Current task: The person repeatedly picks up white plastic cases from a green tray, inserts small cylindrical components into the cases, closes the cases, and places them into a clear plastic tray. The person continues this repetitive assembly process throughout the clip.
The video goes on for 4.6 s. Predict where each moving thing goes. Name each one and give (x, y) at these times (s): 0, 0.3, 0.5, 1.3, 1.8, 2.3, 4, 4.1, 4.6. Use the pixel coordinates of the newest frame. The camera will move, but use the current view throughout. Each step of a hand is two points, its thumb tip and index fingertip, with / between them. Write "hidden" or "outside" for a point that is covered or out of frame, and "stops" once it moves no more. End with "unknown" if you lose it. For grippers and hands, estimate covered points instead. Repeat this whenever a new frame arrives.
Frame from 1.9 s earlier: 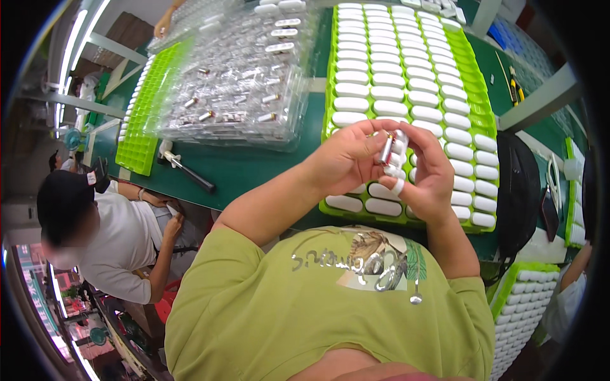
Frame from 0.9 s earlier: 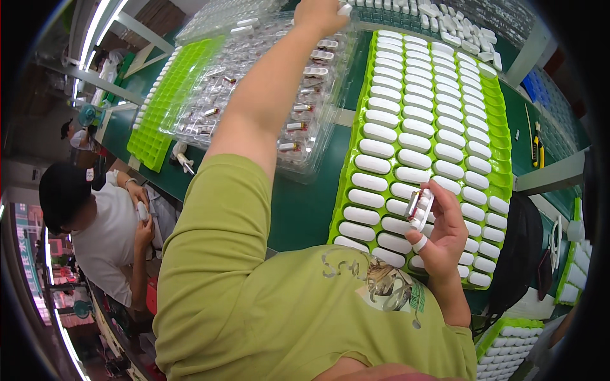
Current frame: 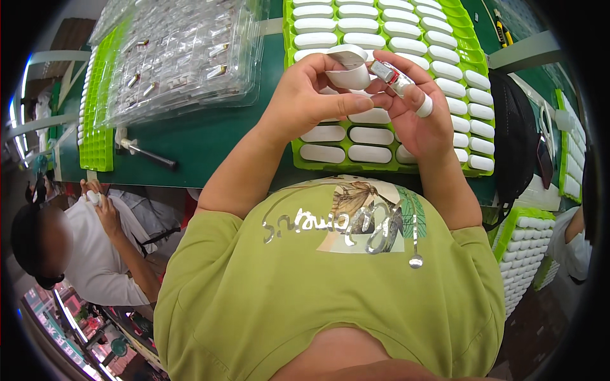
white earbud case shell: (348, 67) (338, 73) (344, 86) (348, 100) (348, 99) (353, 106) (363, 108) (364, 109) (357, 82)
white insert with battery: (392, 77) (382, 82) (389, 83) (368, 99) (367, 100) (369, 107) (381, 109) (381, 110) (359, 67)
left hand: (359, 97)/(351, 76) (356, 107)/(338, 82) (353, 115)/(341, 68) (348, 129)/(352, 69) (349, 130)/(351, 71) (362, 135)/(362, 82) (364, 144)/(359, 83) (364, 147)/(360, 80) (360, 102)/(336, 64)
right hand: (406, 88)/(379, 55) (390, 101)/(378, 56) (382, 115)/(392, 49) (373, 126)/(373, 73) (374, 126)/(373, 71) (381, 123)/(372, 80) (374, 131)/(366, 84) (373, 131)/(364, 84) (377, 98)/(379, 75)

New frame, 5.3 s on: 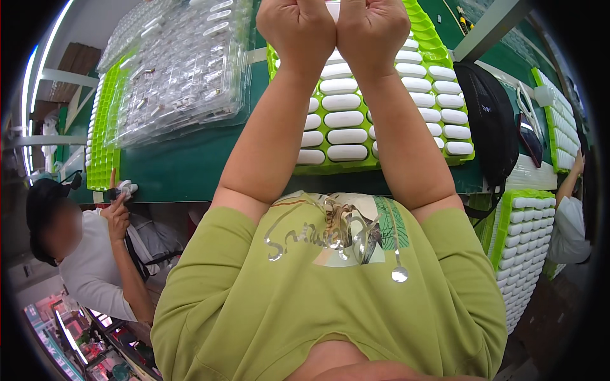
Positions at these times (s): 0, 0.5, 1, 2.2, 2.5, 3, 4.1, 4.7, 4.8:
white earbud case shell: (333, 10) (333, 38) (333, 61) (338, 87) (337, 88) (335, 88) (325, 90) (388, 67) (432, 49)
white insert with battery: hidden hidden (333, 61) (335, 95) (335, 96) (333, 97) hidden hidden hidden
left hand: outside/(320, 3) outside/(311, 9) (325, 67)/(308, 37) (328, 102)/(310, 58) (329, 103)/(310, 57) (328, 105)/(313, 62) (327, 106)/(325, 91) (335, 118)/(332, 98) (337, 117)/(335, 100)
right hand: outside/(358, 8) outside/(350, 11) (368, 32)/(362, 36) (348, 93)/(343, 79) (347, 94)/(342, 79) (349, 98)/(341, 83) (340, 100)/(335, 86) (395, 81)/(397, 62) (431, 60)/(434, 46)

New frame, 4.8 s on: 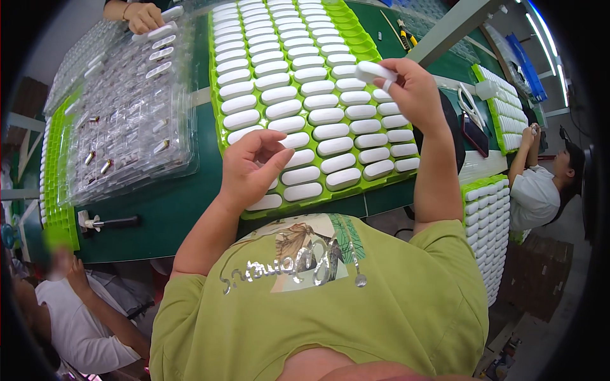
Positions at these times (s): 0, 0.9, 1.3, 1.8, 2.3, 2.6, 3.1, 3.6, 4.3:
white earbud case shell: hidden (163, 33) (163, 33) (163, 33) (163, 26) (236, 59) (302, 132) (291, 146) (268, 140)
left hand: (287, 155)/(284, 138) (295, 149)/(277, 141) (293, 153)/(268, 136) (233, 63)/(209, 78) (164, 34)/(159, 28) (229, 49)/(229, 53) (302, 151)/(292, 133) (305, 172)/(293, 145) (273, 168)/(270, 140)
right hand: (375, 84)/(378, 68) (321, 126)/(351, 130) (304, 161)/(318, 143) (325, 148)/(353, 157) (322, 142)/(342, 152) (315, 144)/(320, 135) (297, 163)/(299, 112) (297, 171)/(289, 121) (169, 63)/(166, 58)

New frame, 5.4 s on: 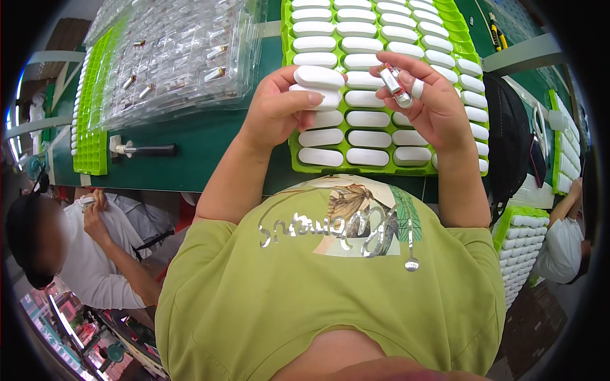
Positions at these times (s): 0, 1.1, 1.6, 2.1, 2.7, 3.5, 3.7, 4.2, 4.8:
white earbud case shell: (317, 86) (346, 104) (350, 114) (356, 114) stops
white insert with battery: (395, 85) (372, 105) (364, 114) (368, 115) (368, 119) (369, 123) (371, 121) (371, 123) (370, 118)
left hand: (315, 99)/(334, 77) (351, 131)/(346, 76) (354, 144)/(355, 83) (355, 151)/(356, 86) (352, 152)/(354, 90) (355, 151)/(356, 93) (355, 152)/(356, 93) (355, 150)/(357, 94) (353, 151)/(353, 89)
right hand: (405, 74)/(379, 58) (370, 136)/(375, 76) (366, 137)/(365, 89) (368, 141)/(368, 90) (368, 145)/(372, 93) (368, 149)/(366, 97) (369, 147)/(368, 96) (375, 145)/(372, 97) (374, 144)/(376, 92)

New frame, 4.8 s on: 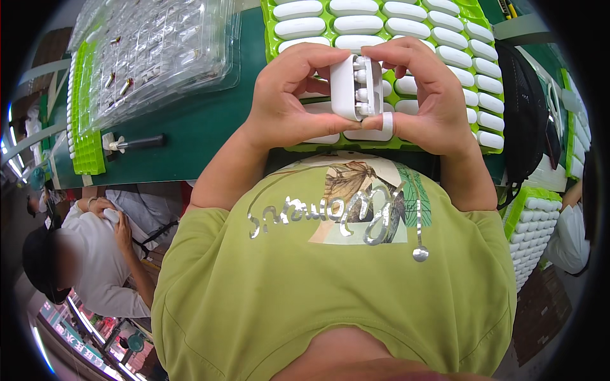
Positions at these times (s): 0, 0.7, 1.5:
white earbud case shell: (344, 88) (350, 94) (356, 100)
white insert with battery: (364, 87) (369, 94) (376, 98)
left hand: (349, 125)/(344, 54) (356, 126)/(353, 64) (354, 141)/(350, 68)
right hand: (373, 117)/(371, 56) (376, 118)/(365, 69) (376, 116)/(359, 70)

